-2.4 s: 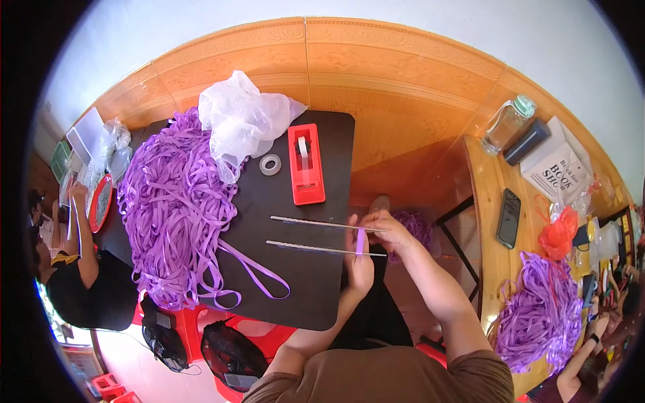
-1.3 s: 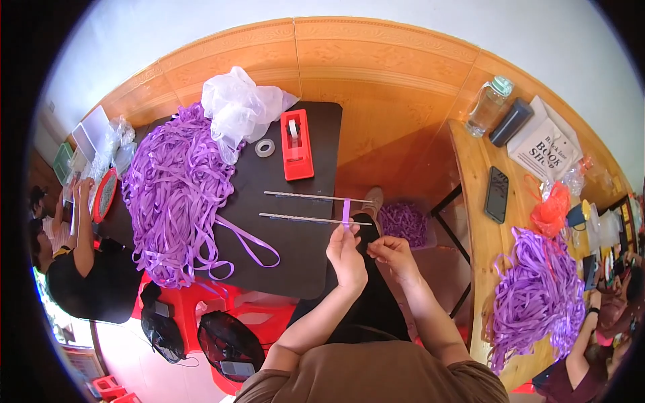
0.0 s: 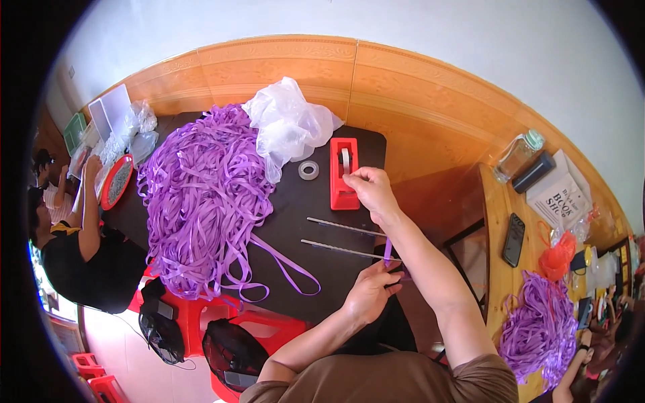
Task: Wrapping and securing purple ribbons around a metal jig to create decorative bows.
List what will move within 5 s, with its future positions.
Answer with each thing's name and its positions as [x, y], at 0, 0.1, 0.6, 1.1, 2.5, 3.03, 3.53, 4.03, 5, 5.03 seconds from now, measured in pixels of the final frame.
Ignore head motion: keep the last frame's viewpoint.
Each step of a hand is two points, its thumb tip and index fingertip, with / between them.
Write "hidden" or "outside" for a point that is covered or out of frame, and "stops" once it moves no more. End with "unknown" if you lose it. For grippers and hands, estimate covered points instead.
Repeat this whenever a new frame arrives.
piece of clear tape: hidden hidden [349, 195] [357, 206] hidden hidden [397, 247] [391, 253] hidden hidden
right hand: [345, 178]/[349, 184] [346, 175]/[348, 180] [348, 204]/[352, 210] [360, 208]/[364, 211] [387, 255]/[395, 256] [389, 252]/[396, 250] [405, 252]/[401, 253] [404, 254]/[394, 255] [379, 251]/[374, 250] [379, 251]/[374, 249]

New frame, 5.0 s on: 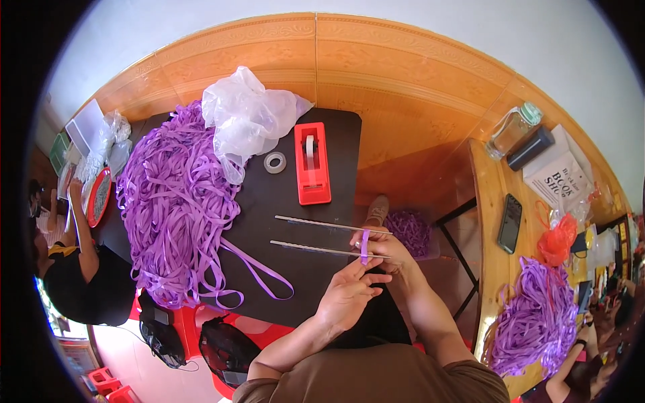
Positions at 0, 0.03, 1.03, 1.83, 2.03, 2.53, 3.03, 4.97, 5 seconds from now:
left hand: [369, 285]/[377, 256] [370, 285]/[377, 256] [371, 283]/[378, 255] [367, 282]/[377, 256] [366, 282]/[377, 256] [366, 282]/[377, 256] [365, 284]/[375, 257] [226, 243]/[224, 232] [218, 231]/[216, 220]
right hand: [359, 243]/[354, 242] [359, 244]/[354, 242] [371, 242]/[370, 212] [384, 234]/[358, 211] [370, 241]/[357, 211] [376, 242]/[363, 212] [375, 243]/[365, 218] [358, 289]/[352, 284] [358, 290]/[352, 284]

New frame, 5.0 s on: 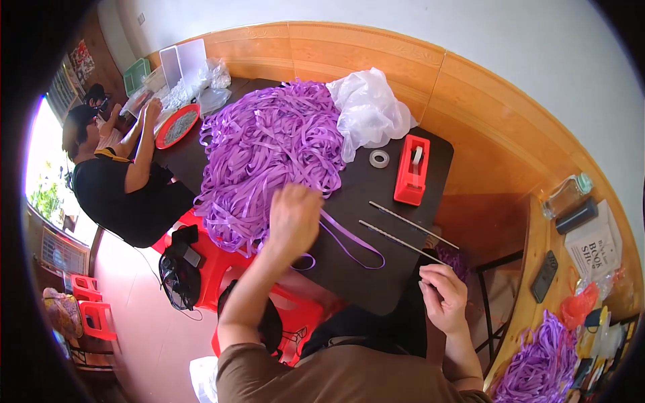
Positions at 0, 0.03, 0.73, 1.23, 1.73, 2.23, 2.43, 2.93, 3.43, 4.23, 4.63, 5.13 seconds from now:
purple ribbon: hidden hidden hidden hidden [346, 98] [474, 288] [474, 285] [454, 295] [448, 295] [436, 253] [431, 262] [420, 288]
left hand: [319, 207]/[322, 197] [314, 195]/[317, 185] [325, 169]/[319, 171] [321, 117]/[314, 121] [359, 87]/[355, 93] [475, 286]/[466, 285] [459, 292]/[458, 288] [455, 300]/[452, 297] [440, 313]/[442, 316] [431, 261]/[436, 257] [430, 271]/[436, 270] [408, 315]/[414, 319]
right hand: [423, 284]/[423, 275] [423, 284]/[423, 275] [440, 289]/[441, 283] [457, 290]/[459, 284] [464, 285]/[468, 276] [489, 301]/[491, 293] [493, 296]/[501, 291] [461, 299]/[470, 287] [458, 286]/[464, 278] [449, 231]/[451, 222] [423, 265]/[423, 253] [406, 318]/[400, 317]

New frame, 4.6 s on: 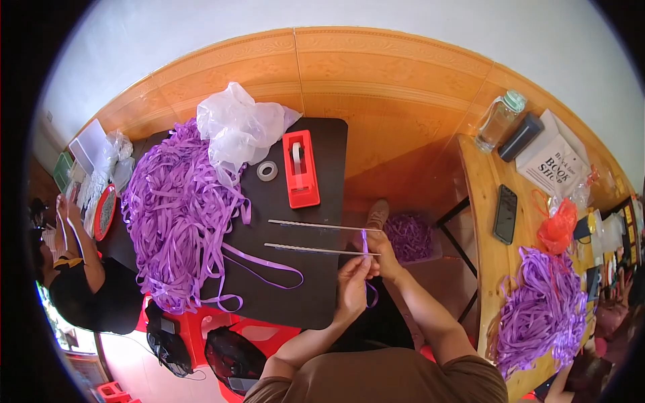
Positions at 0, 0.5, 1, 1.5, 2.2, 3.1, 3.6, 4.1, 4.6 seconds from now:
purple ribbon: [365, 250] [364, 280] [358, 283] [355, 281] [366, 289] [368, 339] [375, 318] [373, 319] [396, 316]
left hand: [365, 261]/[372, 257] [362, 312]/[370, 314] [346, 334]/[356, 335] [336, 338]/[345, 338] [353, 346]/[360, 349] [370, 330]/[373, 338] [354, 337]/[359, 344] [330, 362]/[334, 366] [346, 355]/[350, 346]
right hand: [360, 255]/[356, 243] [363, 314]/[359, 314] [360, 330]/[352, 335] [358, 321]/[356, 328] [370, 299]/[365, 291] [374, 330]/[367, 322] [393, 300]/[391, 294] [412, 279]/[408, 275] [445, 280]/[433, 277]

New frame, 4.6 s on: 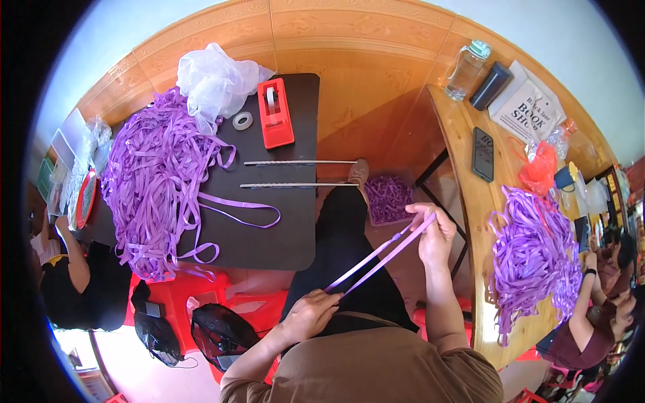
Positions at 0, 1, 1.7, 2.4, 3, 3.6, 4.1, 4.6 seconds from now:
purple ribbon: [382, 256] [413, 240] [379, 258] [382, 254] [377, 233] [344, 183] [337, 186] [341, 222]
left hand: [335, 309]/[338, 298] [397, 252]/[402, 255] [380, 265]/[382, 273] [378, 265]/[375, 260] [375, 249]/[374, 258] [345, 194]/[347, 186] [337, 196]/[342, 191] [345, 264]/[354, 263]
right hand: [429, 211]/[416, 209] [431, 227]/[421, 222] [389, 265]/[387, 257] [390, 265]/[391, 253] [385, 213]/[384, 204] [340, 153]/[339, 143] [330, 191]/[327, 181] [338, 262]/[334, 254]

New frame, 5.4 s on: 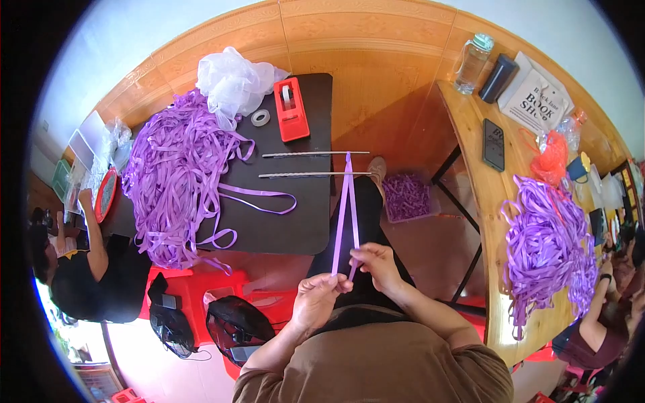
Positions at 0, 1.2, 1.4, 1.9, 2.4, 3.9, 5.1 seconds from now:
purple ribbon: [347, 216] [351, 226] [351, 225] [354, 214] [353, 209] [349, 194] [353, 167]
left hand: [331, 282]/[337, 279] [352, 252]/[350, 240] [351, 247]/[350, 242] [353, 248]/[355, 248] [345, 245]/[354, 243] [343, 168]/[354, 154] [348, 170]/[357, 165]
right hand: [355, 252]/[354, 257] [350, 297]/[347, 298] [349, 298]/[349, 300] [369, 212]/[362, 197] [356, 225]/[351, 217] [353, 229]/[346, 219] [355, 141]/[349, 138]

